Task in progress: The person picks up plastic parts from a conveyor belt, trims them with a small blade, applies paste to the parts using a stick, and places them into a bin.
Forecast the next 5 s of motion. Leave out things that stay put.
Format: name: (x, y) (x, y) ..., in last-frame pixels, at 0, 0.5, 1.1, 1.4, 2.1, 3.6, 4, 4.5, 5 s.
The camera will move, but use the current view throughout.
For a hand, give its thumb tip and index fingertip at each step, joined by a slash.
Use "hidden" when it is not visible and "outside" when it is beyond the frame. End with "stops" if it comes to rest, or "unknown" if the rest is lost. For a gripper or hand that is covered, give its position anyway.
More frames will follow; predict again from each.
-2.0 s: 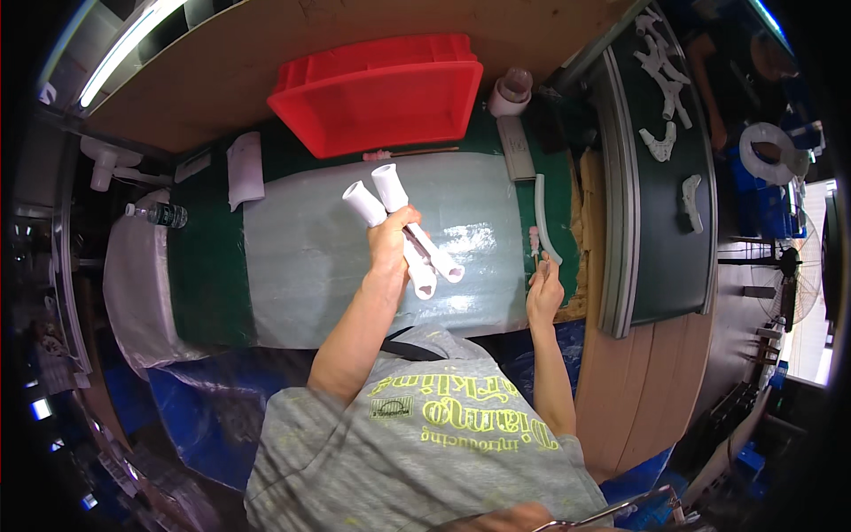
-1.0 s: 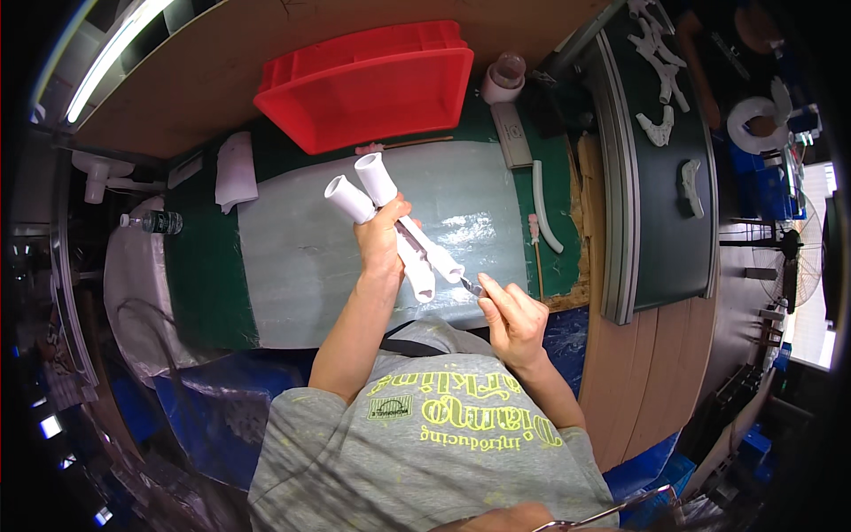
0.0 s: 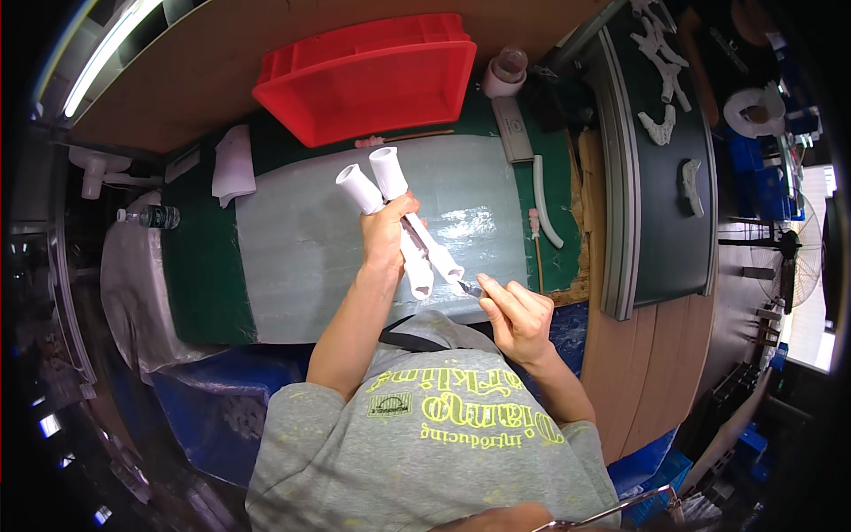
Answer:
pair of white plastic parts: (400, 223) (404, 227) (405, 227) (405, 228) (384, 246) hidden hidden hidden hidden
curved white plastic part: (660, 132) (660, 132) (660, 132) (660, 132) (660, 132) (660, 132) (659, 149) (611, 219) (460, 308)
curved white plastic part: (690, 185) (690, 185) (690, 185) (690, 185) (690, 185) (690, 185) (685, 196) (666, 268) (495, 308)
small trimming blade: (471, 289) (488, 283) (473, 294) (491, 281) (509, 255) (694, 234) hidden hidden hidden
left hand: (414, 201)/(405, 192) (420, 207)/(414, 197) (422, 209)/(414, 197) (423, 211)/(416, 199) (388, 231)/(381, 224) (631, 168)/(639, 141) (639, 159)/(641, 140) (594, 246)/(619, 206) (469, 298)/(464, 280)
right hand: (481, 301)/(482, 277) (494, 296)/(494, 273) (484, 305)/(484, 281) (500, 291)/(503, 270) (511, 273)/(507, 256) (682, 240)/(693, 234) (678, 230)/(686, 221) (655, 266)/(667, 259) (477, 301)/(503, 292)

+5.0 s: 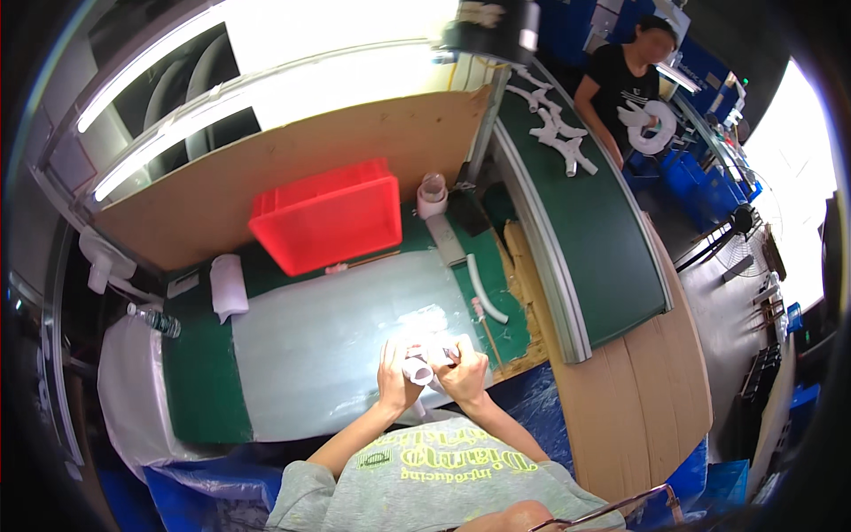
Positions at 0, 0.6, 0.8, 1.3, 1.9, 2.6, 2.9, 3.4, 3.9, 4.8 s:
curved white plastic part: (415, 366) (347, 357) (350, 360) (363, 356) (373, 352) (369, 339) (369, 333) (341, 319) stops
curved white plastic part: (440, 355) (368, 351) (370, 351) (380, 341) (386, 332) (385, 320) (383, 311) (355, 304) stops
wooden stick with pink swab tip: (476, 318) (476, 318) (478, 329) (425, 327) (411, 336) (387, 345) (393, 335) (407, 341) (434, 333) (407, 343)
left hand: (426, 365)/(417, 347) (382, 351)/(373, 335) (382, 346)/(374, 331) (390, 341)/(382, 329) (390, 337)/(382, 326) (385, 324)/(376, 315) (381, 316)/(369, 306) (353, 292)/(342, 283) (354, 293)/(344, 285) (360, 293)/(352, 285)
right hand: (427, 356)/(446, 345) (490, 341)/(497, 332) (493, 345)/(500, 338) (460, 354)/(457, 344) (447, 361)/(446, 351) (436, 367)/(432, 355) (439, 357)/(437, 345) (445, 365)/(441, 355) (465, 359)/(465, 348) (448, 368)/(444, 356)

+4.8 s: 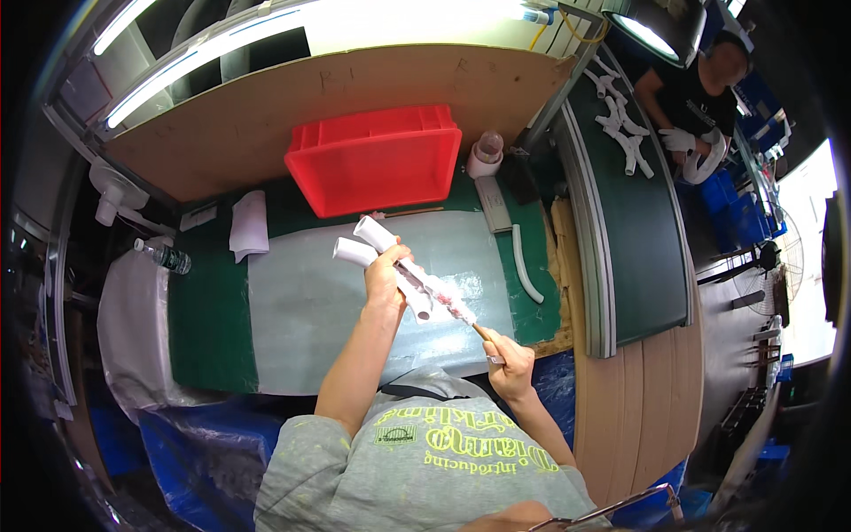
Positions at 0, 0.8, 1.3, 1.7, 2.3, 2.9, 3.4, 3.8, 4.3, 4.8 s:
curved white plastic part: (386, 273) (380, 270) (379, 273) (378, 279) (372, 290) (364, 291) (363, 285) (359, 289) (359, 280) (359, 276)
curved white plastic part: (400, 258) (395, 257) (397, 263) (394, 268) (387, 280) (377, 280) (376, 274) (371, 278) (372, 268) (372, 264)
small trimming blade: hidden (500, 363) (502, 359) (473, 358) (473, 362) (475, 356) hidden hidden hidden hidden
wooden stick with pink swab tip: (469, 321) (475, 325) (481, 323) (449, 326) (455, 332) (456, 325) (458, 325) (463, 329) (469, 320) (468, 321)
left hand: (404, 249)/(395, 238) (397, 250)/(383, 240) (397, 255)/(387, 246) (397, 259)/(390, 248) (390, 273)/(383, 263) (380, 274)/(373, 265) (381, 266)/(373, 257) (377, 269)/(369, 259) (377, 260)/(370, 251) (375, 256)/(365, 244)
right hand: (488, 345)/(486, 331) (492, 346)/(489, 333) (493, 346)/(492, 333) (465, 351)/(465, 338) (470, 359)/(469, 342) (472, 353)/(471, 337) (471, 352)/(471, 339) (473, 355)/(477, 341) (476, 347)/(480, 330) (476, 345)/(479, 330)

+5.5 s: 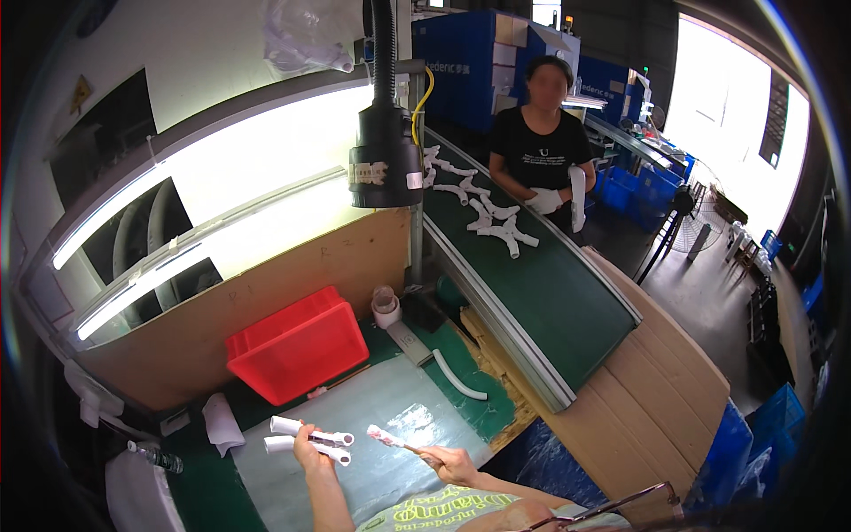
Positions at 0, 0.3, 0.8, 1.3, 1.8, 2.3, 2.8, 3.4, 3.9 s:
curved white plastic part: (308, 447) (308, 449) (306, 447) (308, 447) (311, 428) (323, 432) (327, 431) (332, 437) (341, 488)
curved white plastic part: (312, 432) (312, 434) (310, 432) (312, 432) (315, 410) (326, 415) (333, 418) (336, 423) (350, 478)
wooden stick with pink swab tip: (404, 446) (403, 447) (405, 449) (406, 449) (428, 432) (395, 441) (405, 433) (397, 444) (426, 407)
left hand: (309, 426)/(298, 420) (308, 428)/(298, 422) (306, 425)/(296, 419) (308, 426)/(298, 420) (311, 400)/(301, 394) (326, 405)/(311, 398) (327, 408)/(312, 404) (330, 416)/(318, 412) (347, 471)/(337, 465)
right hand: (422, 459)/(418, 450) (422, 460)/(418, 451) (424, 461)/(419, 453) (424, 462)/(421, 454) (450, 445)/(446, 439) (430, 450)/(427, 441) (437, 439)/(435, 432) (433, 453)/(430, 447) (438, 427)/(436, 418)

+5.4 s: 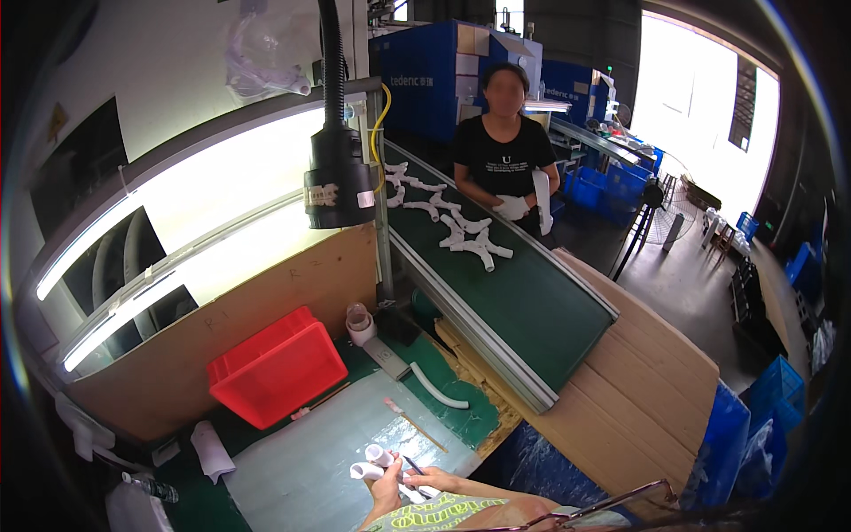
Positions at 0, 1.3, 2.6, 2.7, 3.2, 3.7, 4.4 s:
curved white plastic part: (380, 480) (383, 480) (384, 479) (383, 479) (378, 481) (357, 493) (380, 482)
curved white plastic part: (396, 469) (397, 469) (398, 468) (397, 468) (391, 470) (363, 478) (392, 471)
small trimming blade: (414, 465) (416, 464) (413, 465) (412, 465) (409, 458) (399, 444) (409, 469)
left hand: (399, 462)/(384, 452) (401, 462)/(386, 450) (400, 460)/(386, 450) (398, 459)/(386, 451) (387, 461)/(373, 454) (356, 467)/(339, 461) (396, 460)/(381, 453)
right hand: (405, 480)/(404, 484) (405, 479)/(400, 477) (404, 478)/(398, 475) (404, 477)/(397, 479) (400, 471)/(399, 474) (389, 455)/(385, 458) (402, 485)/(397, 479)

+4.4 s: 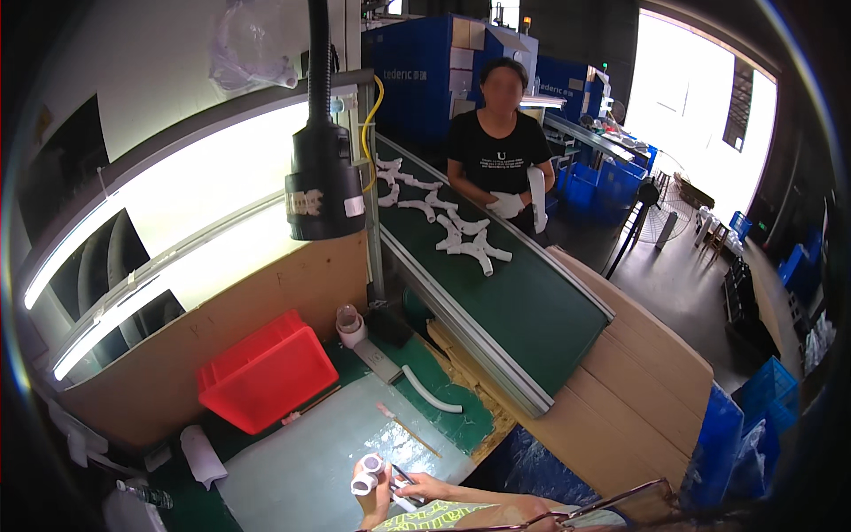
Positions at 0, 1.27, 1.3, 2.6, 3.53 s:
curved white plastic part: (374, 489) (371, 488) (370, 488) (387, 476) (464, 479)
curved white plastic part: (386, 477) (381, 473) (380, 474) (396, 457) (480, 468)
left hand: (389, 467)/(374, 460) (387, 464)/(371, 454) (387, 464)/(371, 454) (397, 458)/(379, 440) (489, 475)/(476, 448)
right hand: (395, 492)/(390, 485) (391, 488)/(386, 480) (391, 488)/(386, 480) (402, 481)/(399, 470) (466, 501)/(465, 481)

